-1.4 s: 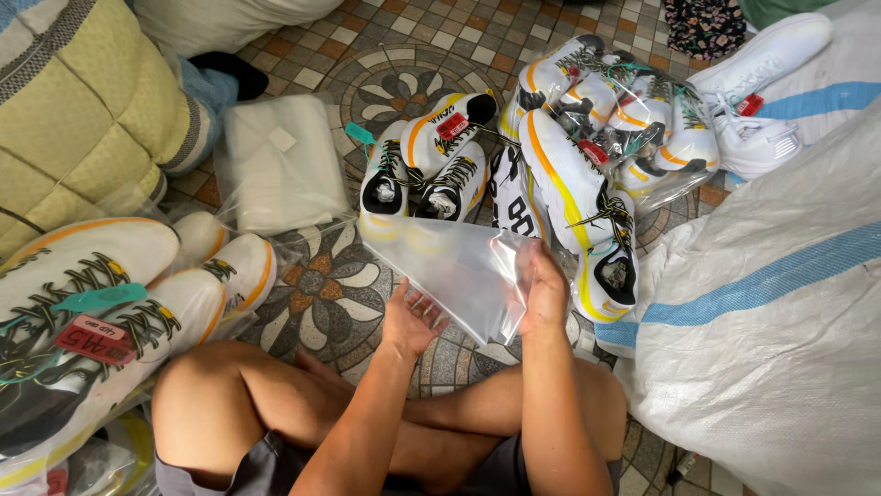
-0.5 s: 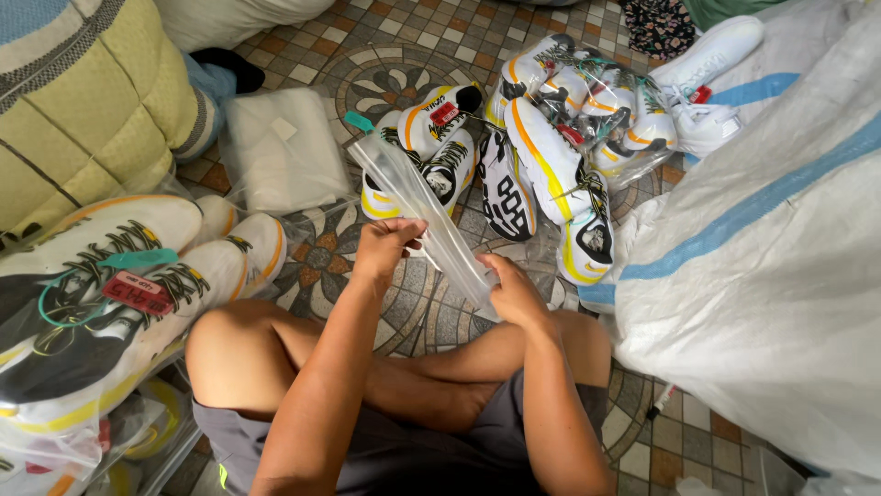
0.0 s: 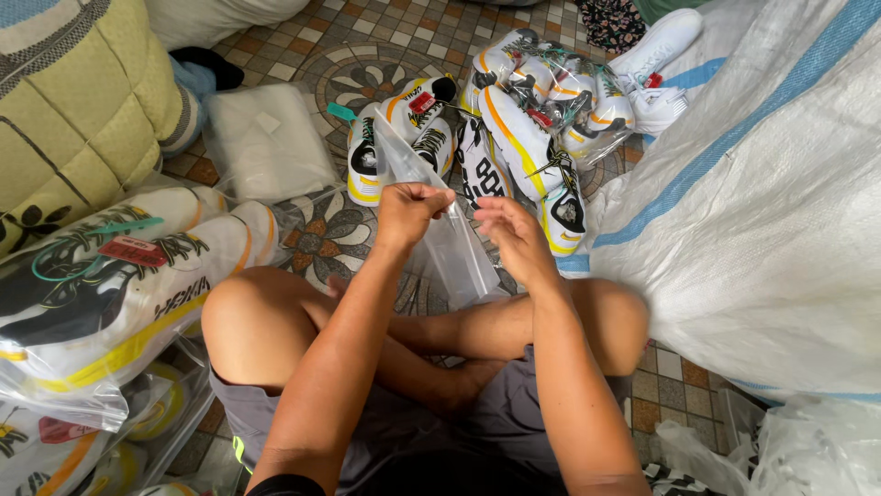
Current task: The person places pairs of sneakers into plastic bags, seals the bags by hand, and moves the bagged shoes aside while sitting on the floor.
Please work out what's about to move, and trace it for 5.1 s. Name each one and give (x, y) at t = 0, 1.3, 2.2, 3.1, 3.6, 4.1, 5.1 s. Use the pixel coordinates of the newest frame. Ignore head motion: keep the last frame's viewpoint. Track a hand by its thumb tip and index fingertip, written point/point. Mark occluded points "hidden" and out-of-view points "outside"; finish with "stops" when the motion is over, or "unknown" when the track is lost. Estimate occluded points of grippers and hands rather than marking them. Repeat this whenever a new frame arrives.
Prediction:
clear plastic zip bag: (438, 220) (502, 188) (498, 220) (487, 201) (496, 201) (496, 202) (505, 230)
left hand: (451, 195)/(448, 196) (484, 228)/(481, 228) (477, 232)/(479, 232) (491, 232)/(488, 230) (494, 218)/(498, 219) (489, 216)/(493, 221) (443, 230)/(448, 221)
right hand: (493, 229)/(477, 204) (480, 227)/(492, 214) (530, 219)/(562, 205) (495, 231)/(493, 234) (500, 230)/(494, 238) (499, 230)/(494, 240) (558, 230)/(564, 231)

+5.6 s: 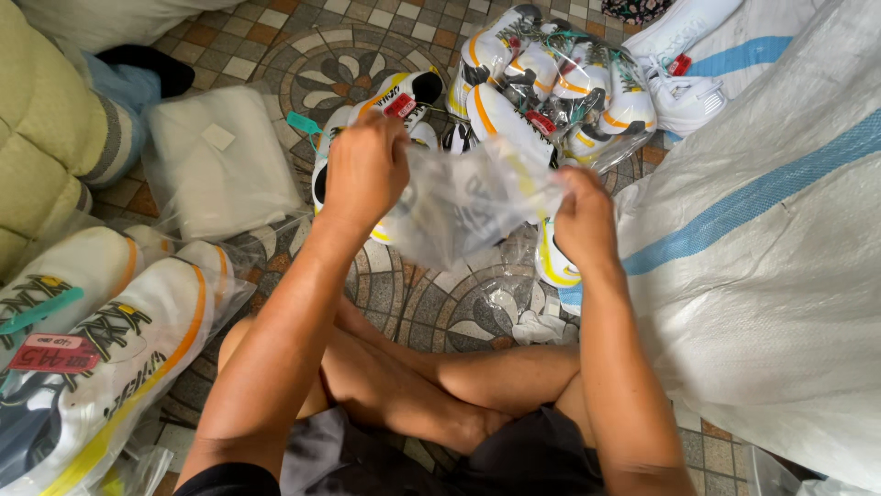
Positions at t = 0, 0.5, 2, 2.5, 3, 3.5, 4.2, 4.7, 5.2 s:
clear plastic zip bag: (471, 200) (439, 187) (407, 147) (395, 180) (406, 188) (399, 212) (396, 227) stops
white sneaker with red size tag: (509, 138) (509, 138) (509, 138) (509, 138) (509, 138) (509, 138) (519, 141) (446, 120) (483, 122)
white sneaker with teal zip tag: (556, 245) (556, 245) (556, 245) (556, 245) (556, 245) (593, 214) (618, 191) (625, 150) (497, 242)
left hand: (394, 146)/(401, 148) (377, 215)/(362, 224) (361, 249)/(338, 181) (377, 245)/(372, 242) (391, 227)/(384, 223) (400, 298)/(388, 297) (549, 212)/(561, 194) (510, 186)/(524, 157) (466, 230)/(468, 232)
right hand: (571, 197)/(550, 178) (509, 234)/(511, 228) (554, 142)/(553, 99) (495, 226)/(498, 208) (477, 233)/(473, 217) (556, 251)/(568, 243) (557, 262)/(563, 247) (541, 259)/(541, 242) (449, 306)/(452, 283)

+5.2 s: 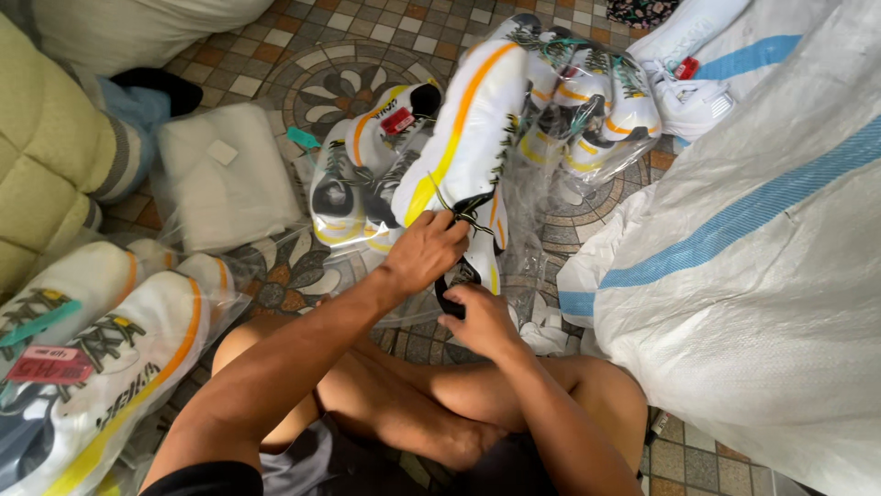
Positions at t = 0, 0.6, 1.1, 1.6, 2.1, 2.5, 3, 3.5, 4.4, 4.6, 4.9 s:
clear plastic zip bag: (385, 241) (385, 241) (385, 241) (385, 241) (385, 241) (385, 241) (385, 241) (385, 241) (411, 253) (417, 261) (418, 261)
white sneaker with red size tag: (468, 135) (558, 225) (544, 216) (524, 255) (527, 268) (534, 266) (530, 203) (482, 190) (543, 184) (568, 205) (577, 203)
white sneaker with teal zip tag: (475, 255) (467, 220) (443, 230) (443, 230) (458, 241) (469, 241) (443, 218) (412, 204) (466, 211) (492, 223) (502, 221)
left hand: (456, 242)/(459, 244) (517, 285)/(525, 282) (487, 251)/(485, 224) (503, 300)/(504, 276) (466, 268)/(443, 244) (467, 293)/(452, 242) (446, 280)/(439, 224) (427, 259)/(421, 214) (436, 321)/(435, 317) (457, 352)/(451, 325) (443, 338)/(437, 334)
right hand: (442, 318)/(446, 296) (581, 235)/(551, 221) (545, 246)/(528, 224) (543, 256)/(555, 242) (561, 266)/(568, 260) (499, 291)/(525, 288) (502, 279)/(512, 265) (443, 254)/(465, 249) (524, 252)/(542, 245) (542, 267)/(556, 259) (552, 268)/(568, 259)

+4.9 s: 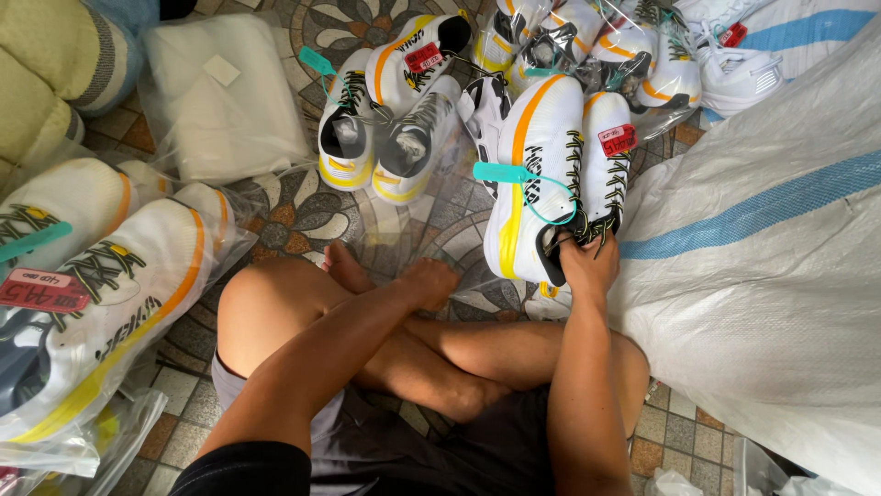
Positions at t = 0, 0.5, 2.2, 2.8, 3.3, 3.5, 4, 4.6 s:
clear plastic zip bag: (427, 214) (428, 197) hidden (370, 93) (375, 102) (370, 101) (357, 103) (382, 106)
white sneaker with red size tag: (606, 168) (594, 203) (571, 279) (490, 246) (499, 232) (503, 228) (460, 248) (467, 233)
white sneaker with teal zip tag: (538, 179) (542, 273) (499, 339) (440, 315) (431, 287) (433, 277) (397, 315) (406, 293)
left hand: (446, 294)/(439, 290) (446, 262)/(438, 256) unknown
right hand: (572, 234)/(588, 226) (601, 288)/(610, 278) (569, 384)/(586, 349) (520, 329)/(527, 304) (506, 317)/(520, 289) (499, 307)/(521, 297) (482, 328)/(493, 306) (463, 320)/(508, 241)

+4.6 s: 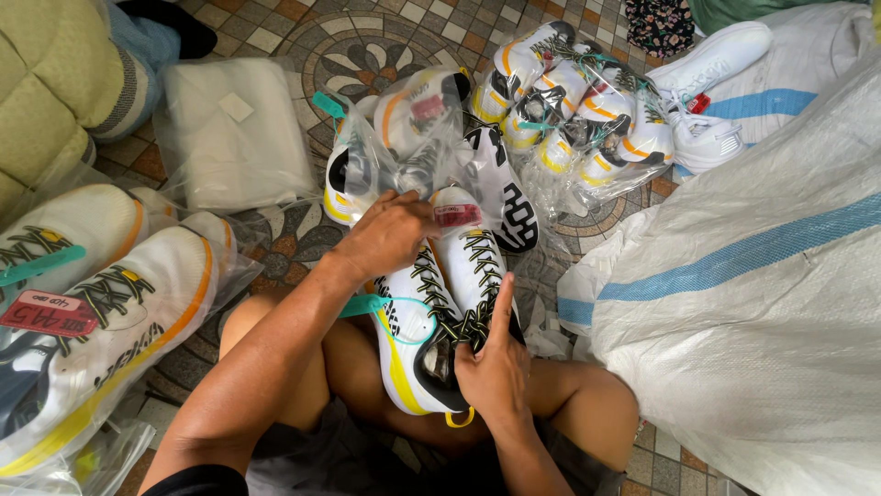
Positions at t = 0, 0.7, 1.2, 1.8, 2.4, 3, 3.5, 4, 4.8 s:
clear plastic zip bag: (410, 152) (401, 138) (418, 117) (414, 122) (407, 124) (415, 128) (414, 133) (411, 146) (439, 175)
white sneaker with red size tag: (475, 269) (472, 261) (466, 226) (478, 234) stops
white sneaker with teal zip tag: (420, 324) (412, 301) (404, 248) (411, 254) stops
left hand: (421, 240)/(438, 243) (396, 209)/(372, 187) (407, 166)/(386, 153) (392, 166)/(373, 159) (370, 178)/(371, 169) (354, 184)/(345, 164) (350, 193)/(351, 191) (354, 210)/(351, 217) (372, 245)/(370, 244)
right hand: (470, 352)/(516, 278) (463, 343)/(500, 276) (433, 299)/(463, 250) (489, 188)/(505, 157) (480, 185)/(481, 184) (479, 207)/(480, 201) (473, 204)/(476, 190) (477, 212)/(473, 216) (492, 264)/(490, 267)

